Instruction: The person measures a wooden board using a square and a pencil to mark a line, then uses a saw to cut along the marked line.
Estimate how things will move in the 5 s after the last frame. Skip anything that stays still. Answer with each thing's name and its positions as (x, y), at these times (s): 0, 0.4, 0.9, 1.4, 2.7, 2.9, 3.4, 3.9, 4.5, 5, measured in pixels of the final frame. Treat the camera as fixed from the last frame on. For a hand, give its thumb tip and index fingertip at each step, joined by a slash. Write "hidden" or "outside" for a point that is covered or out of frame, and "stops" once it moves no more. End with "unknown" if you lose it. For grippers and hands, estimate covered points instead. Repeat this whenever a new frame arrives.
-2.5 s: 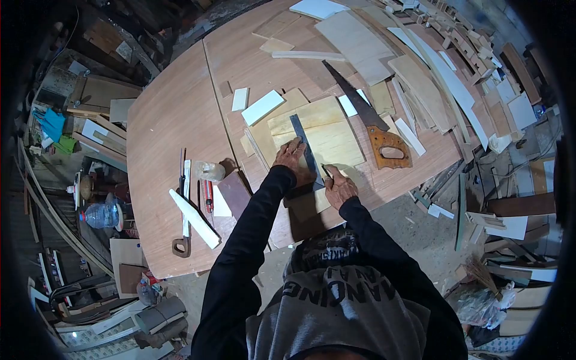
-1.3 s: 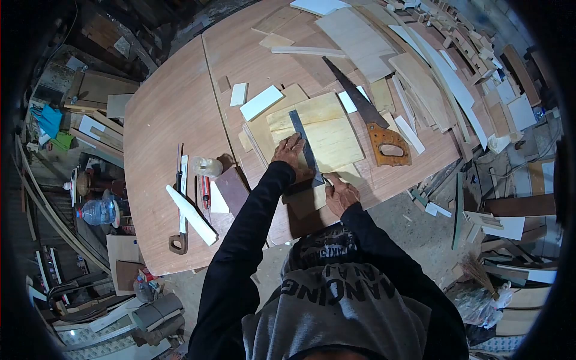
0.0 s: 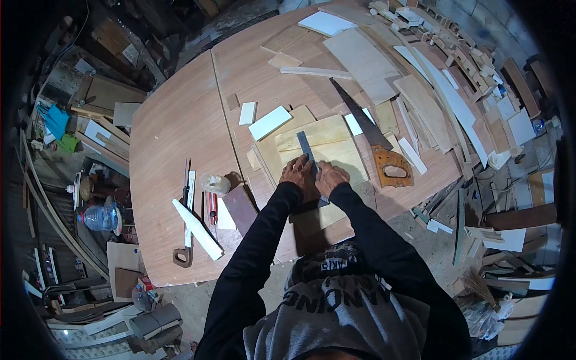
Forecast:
metal try square with dark handle: (311, 164) (312, 167) (311, 169) (351, 168) (353, 159) (359, 146) (342, 153) (339, 162) (380, 152) (370, 157)
dark pencil: (320, 168) (339, 206) (351, 201) (370, 206) (374, 196) (378, 188) (369, 196) (367, 204) (392, 189) (385, 192)
pale yellow plywood board: (322, 154) (322, 154) (322, 154) (322, 154) (316, 135) (313, 111) (316, 133) (317, 133) (314, 129) (315, 125)
left hand: (305, 177)/(311, 162) (316, 192)/(309, 161) (312, 205)/(314, 197) (340, 214)/(341, 199) (286, 122)/(278, 114) (280, 115)/(277, 107) (292, 152)/(292, 143) (291, 156)/(291, 145) (292, 144)/(293, 130) (325, 130)/(333, 111)
right hand: (319, 174)/(319, 167) (345, 209)/(333, 206) (348, 204)/(351, 205) (360, 204)/(361, 212) (367, 198)/(367, 206) (372, 193)/(370, 199) (361, 198)/(359, 205) (360, 206)/(360, 212) (385, 192)/(382, 202) (378, 190)/(378, 197)

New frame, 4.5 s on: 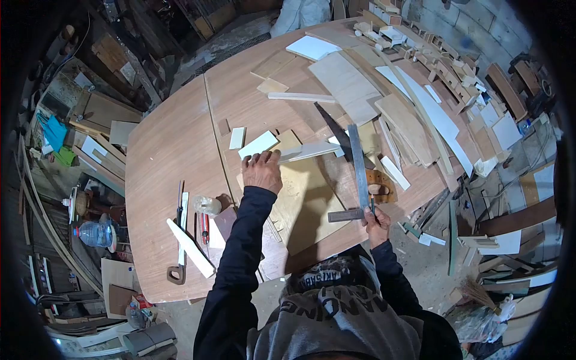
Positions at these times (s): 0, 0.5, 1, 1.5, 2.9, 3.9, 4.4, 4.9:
metal try square with dark handle: (360, 171) (350, 178) (350, 183) (347, 181) (316, 164) (250, 203) stops
dark pencil: (373, 206) (367, 209) (368, 207) (365, 205) (336, 188) hidden hidden hidden
pale yellow plywood board: (297, 153) (299, 149) (298, 152) (295, 154) (312, 179) stops
left hand: (276, 167)/(276, 154) (306, 154)/(313, 136) (324, 149)/(323, 134) (320, 145)/(317, 142) (294, 217)/(292, 220) (240, 238)/(233, 237) (239, 241)/(229, 237) (246, 239)/(228, 237)
right hand: (366, 209)/(364, 219) (360, 208)/(360, 214) (362, 208)/(364, 213) (360, 208)/(362, 212) (329, 192)/(331, 201) (260, 228)/(266, 228) (261, 238)/(263, 231) (320, 211)/(321, 196)

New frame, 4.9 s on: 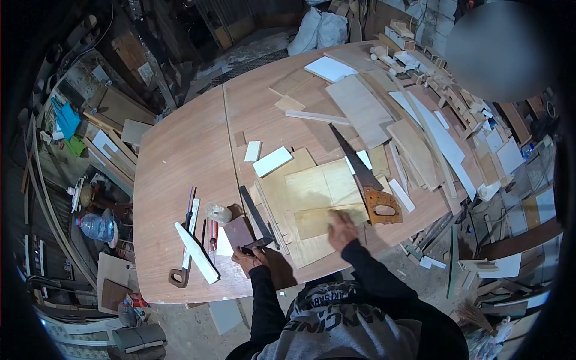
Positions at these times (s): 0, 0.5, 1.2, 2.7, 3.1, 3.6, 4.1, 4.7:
pale yellow plywood board: (327, 198) (327, 196) (334, 202) (340, 205) stops
hand saw with orange wooden handle: (365, 176) (365, 177) (379, 202) (368, 227) stops
left hand: (254, 249)/(237, 246) (318, 221)/(307, 213) (339, 227)/(323, 218) (326, 191)/(320, 179) (326, 189)/(321, 179) (323, 189)/(318, 178) (323, 185)/(317, 178) (322, 183)/(318, 177)
right hand: (329, 228)/(331, 213) (379, 226)/(377, 212) (397, 242)/(402, 235) (384, 268)/(389, 251) (388, 264)/(391, 248) (388, 262)/(391, 247) (383, 267)/(387, 251) (380, 269)/(385, 253)

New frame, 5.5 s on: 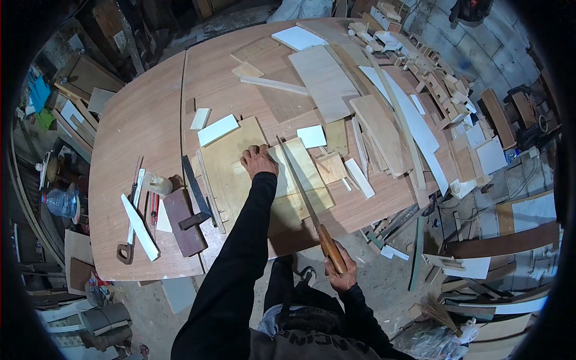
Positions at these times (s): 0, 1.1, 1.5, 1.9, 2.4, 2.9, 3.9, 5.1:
hand saw with orange wooden handle: (311, 211) (308, 206) (306, 210) (307, 210) (306, 213) (305, 209) (301, 202) (298, 200)
right hand: (327, 261)/(334, 241) (326, 257)/(334, 239) (325, 258)/(331, 241) (325, 259)/(330, 241) (322, 264)/(328, 244) (323, 260)/(327, 239) (322, 253)/(326, 231) (320, 250)/(321, 227)

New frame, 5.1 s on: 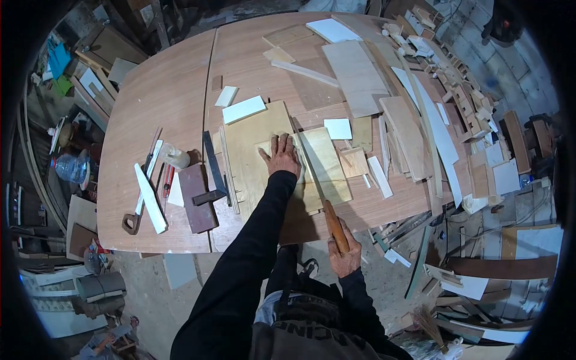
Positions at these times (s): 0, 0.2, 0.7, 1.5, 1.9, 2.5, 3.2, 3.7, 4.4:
hand saw with orange wooden handle: (320, 189) (322, 199) (323, 199) (320, 195) (319, 191) (322, 202) (321, 196) (325, 205) (326, 205)
right hand: (335, 242)/(340, 219) (336, 252)/(341, 229) (335, 253)/(343, 228) (333, 249)/(340, 225) (332, 246)/(338, 221) (335, 255)/(341, 230) (335, 249)/(341, 225) (336, 254)/(342, 231) (339, 256)/(344, 232)

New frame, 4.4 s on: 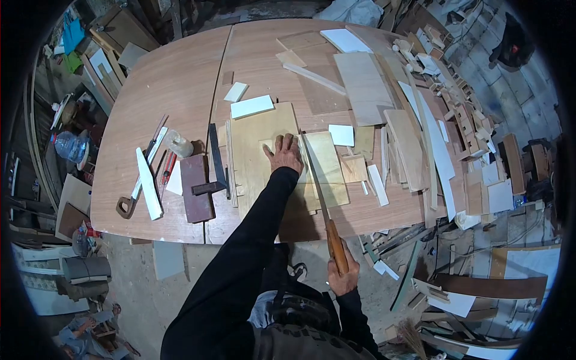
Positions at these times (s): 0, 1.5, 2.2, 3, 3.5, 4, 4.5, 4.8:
hand saw with orange wooden handle: (325, 205) (321, 197) (323, 199) (322, 194) (326, 206) (321, 194) (325, 210) (323, 205)

